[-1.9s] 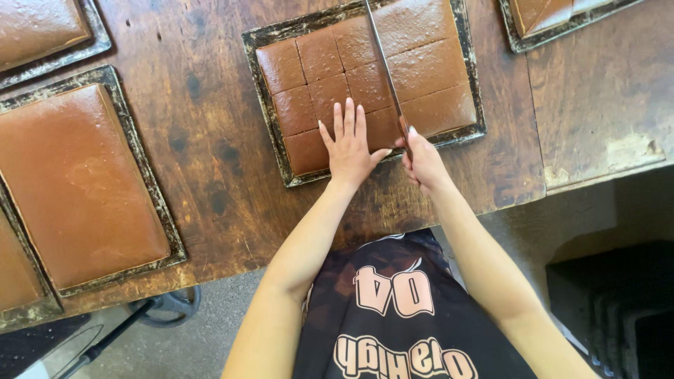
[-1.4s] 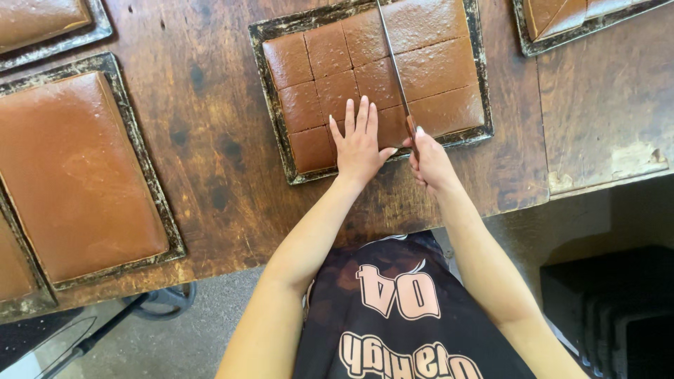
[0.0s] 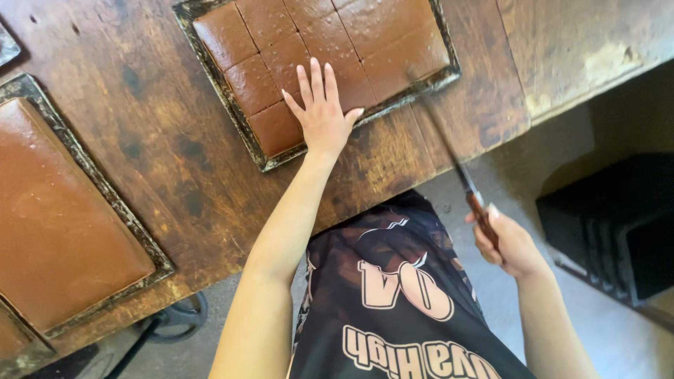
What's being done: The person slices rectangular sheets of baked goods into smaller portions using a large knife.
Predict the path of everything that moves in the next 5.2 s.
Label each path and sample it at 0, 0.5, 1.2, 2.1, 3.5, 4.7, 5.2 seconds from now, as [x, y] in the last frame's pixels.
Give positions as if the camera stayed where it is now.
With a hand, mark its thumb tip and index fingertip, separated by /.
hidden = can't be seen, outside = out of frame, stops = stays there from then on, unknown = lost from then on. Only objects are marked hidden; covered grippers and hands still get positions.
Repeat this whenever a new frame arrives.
long knife with wooden handle: [455, 160] [373, 16] [372, 9] [378, 27] [425, 193] [421, 154] [414, 158]
left hand: [363, 113]/[326, 66] [368, 120]/[328, 76] [385, 95]/[353, 36] [382, 101]/[361, 33] [373, 106]/[366, 49] [376, 166]/[373, 159] [378, 135]/[380, 141]
right hand: [489, 206]/[468, 219] [405, 59]/[388, 80] [406, 62]/[393, 85] [409, 77]/[397, 100] [467, 235]/[447, 248] [465, 194]/[450, 208] [460, 195]/[447, 210]

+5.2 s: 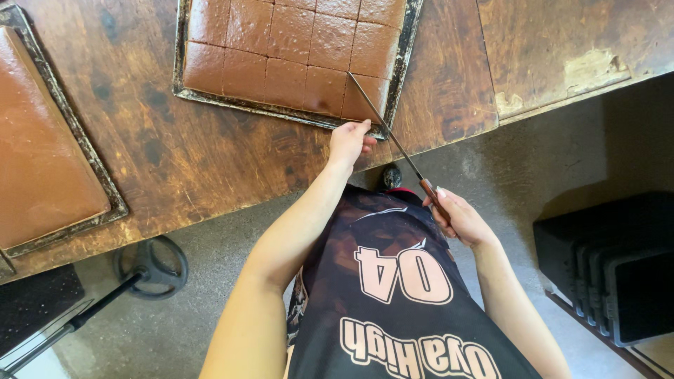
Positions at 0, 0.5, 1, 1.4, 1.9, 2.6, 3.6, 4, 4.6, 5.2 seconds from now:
long knife with wooden handle: [398, 146] [393, 140] [398, 150] [396, 149] [429, 192] [486, 291] [490, 257] [540, 194] [420, 179] [417, 174]
baking tray of sliced brown cake: [296, 44] [296, 44] [296, 44] [296, 44] [296, 44] [328, 67] [320, 71] [339, 73] [336, 65] [336, 65]
left hand: [368, 121]/[370, 129] [368, 112]/[372, 130] [366, 113]/[373, 130] [365, 111]/[371, 129] [366, 113]/[372, 132] outside [284, 163]/[268, 178] [385, 175]/[369, 187] [382, 193]/[381, 184] [394, 146]/[398, 162]
right hand: [440, 190]/[426, 205] [435, 187]/[425, 202] [436, 189]/[426, 205] [433, 190]/[424, 207] [480, 237]/[465, 254] [471, 313]/[473, 316] [477, 273]/[477, 279] [498, 250]/[503, 245] [451, 226]/[432, 235] [449, 221]/[434, 233]

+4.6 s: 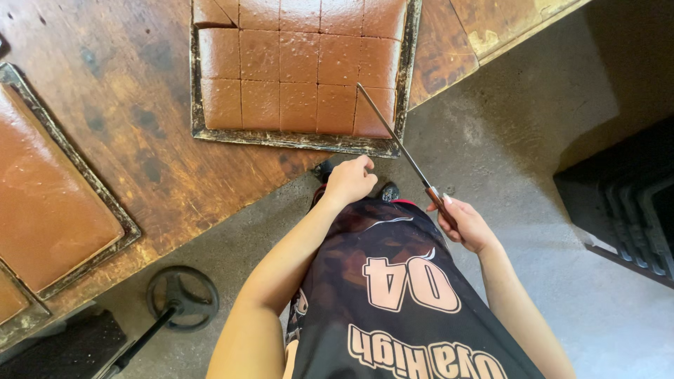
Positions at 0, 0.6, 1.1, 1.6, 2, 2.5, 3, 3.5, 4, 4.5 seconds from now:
long knife with wooden handle: [408, 156] [405, 152] [407, 153] [401, 150] [403, 157] [442, 214] [498, 332] [454, 221] [474, 227] [334, 161]
baking tray of sliced brown cake: [301, 59] [301, 59] [301, 59] [301, 59] [301, 59] [301, 59] [295, 63] [278, 79] [276, 79] [253, 85]
left hand: [372, 177]/[370, 168] [375, 128]/[384, 144] [373, 126]/[382, 143] [373, 124]/[382, 142] [373, 126]/[381, 143] [372, 132]/[380, 148] [375, 154]/[377, 163] [278, 210]/[261, 206] [290, 189]/[255, 151] [267, 176]/[253, 144]
right hand: [447, 198]/[430, 210] [445, 193]/[433, 209] [444, 193]/[435, 212] [438, 188]/[431, 208] [442, 201]/[434, 221] [490, 258]/[476, 276] [496, 323]/[494, 342] [456, 229]/[458, 241] [461, 218]/[464, 226] [344, 191]/[350, 180]

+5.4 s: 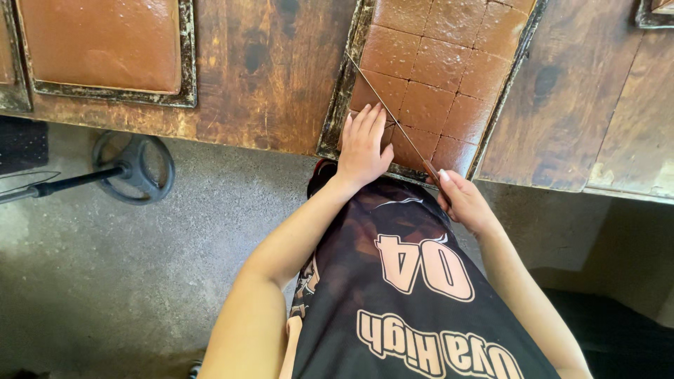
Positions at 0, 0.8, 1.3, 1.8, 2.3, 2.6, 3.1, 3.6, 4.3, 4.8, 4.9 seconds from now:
long knife with wooden handle: [400, 128] [395, 126] [400, 127] [401, 132] [405, 139] [418, 166] [435, 198] [458, 167] [419, 89] [426, 95] [428, 96]
left hand: [390, 146]/[381, 107] [370, 102]/[353, 72] [371, 102]/[353, 69] [371, 102]/[353, 70] [395, 144]/[400, 112] [402, 162]/[423, 144] [392, 155]/[412, 136] [399, 143]/[413, 113] [408, 112]/[400, 66] [393, 69]/[375, 37] [394, 66]/[375, 36]
right hand: [445, 174]/[429, 184] [438, 173]/[427, 187] [439, 173]/[430, 189] [444, 187]/[435, 201] [448, 192]/[439, 207] [453, 206]/[443, 220] [476, 245]/[463, 255] [503, 221]/[483, 233] [470, 140]/[456, 158] [472, 143]/[460, 161] [473, 144]/[461, 161]

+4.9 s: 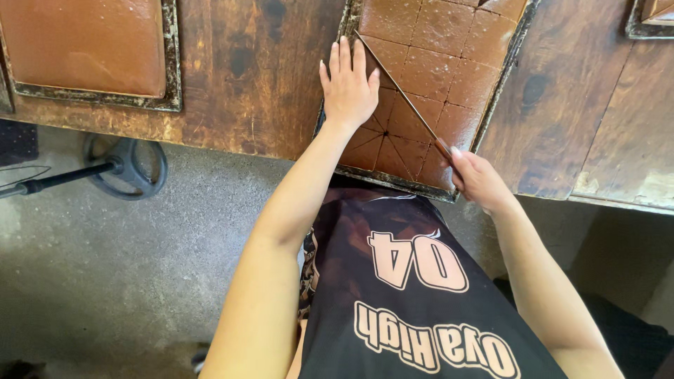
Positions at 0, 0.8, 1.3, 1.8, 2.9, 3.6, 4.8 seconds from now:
long knife with wooden handle: [409, 103] [411, 119] [439, 160] [447, 199] [534, 193] [422, 36] [416, 34]
left hand: [375, 74]/[356, 43] [372, 76]/[353, 45] [371, 70]/[350, 37] [421, 178]/[438, 167] [424, 160]/[441, 131] [419, 85]/[415, 33] [390, 14]/outside
right hand: [452, 150]/[441, 167] [458, 174]/[449, 191] [483, 215]/[471, 229] [474, 228]/[463, 241] [556, 255]/[531, 265] [470, 90]/[456, 114] [464, 85]/[455, 110]

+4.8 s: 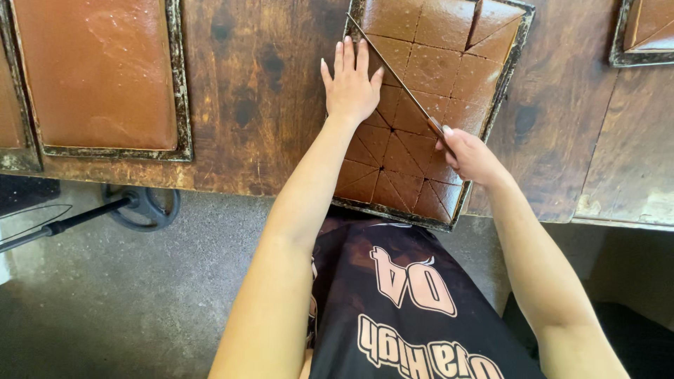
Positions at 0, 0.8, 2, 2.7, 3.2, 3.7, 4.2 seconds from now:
long knife with wooden handle: [404, 88] [415, 104] [448, 161] [503, 236] [446, 89] [436, 79] [423, 66]
left hand: [381, 70]/[361, 39] [376, 70]/[360, 38] [454, 213]/[474, 178] [430, 186]/[423, 158] [367, 81]/[360, 40] [388, 38]/[376, 7] [387, 39]/[373, 6]
right hand: [450, 133]/[444, 153] [457, 152]/[451, 171] [481, 207]/[473, 222] [536, 288]/[518, 300] [492, 142]/[477, 162] [482, 125]/[471, 145] [463, 109]/[455, 133]

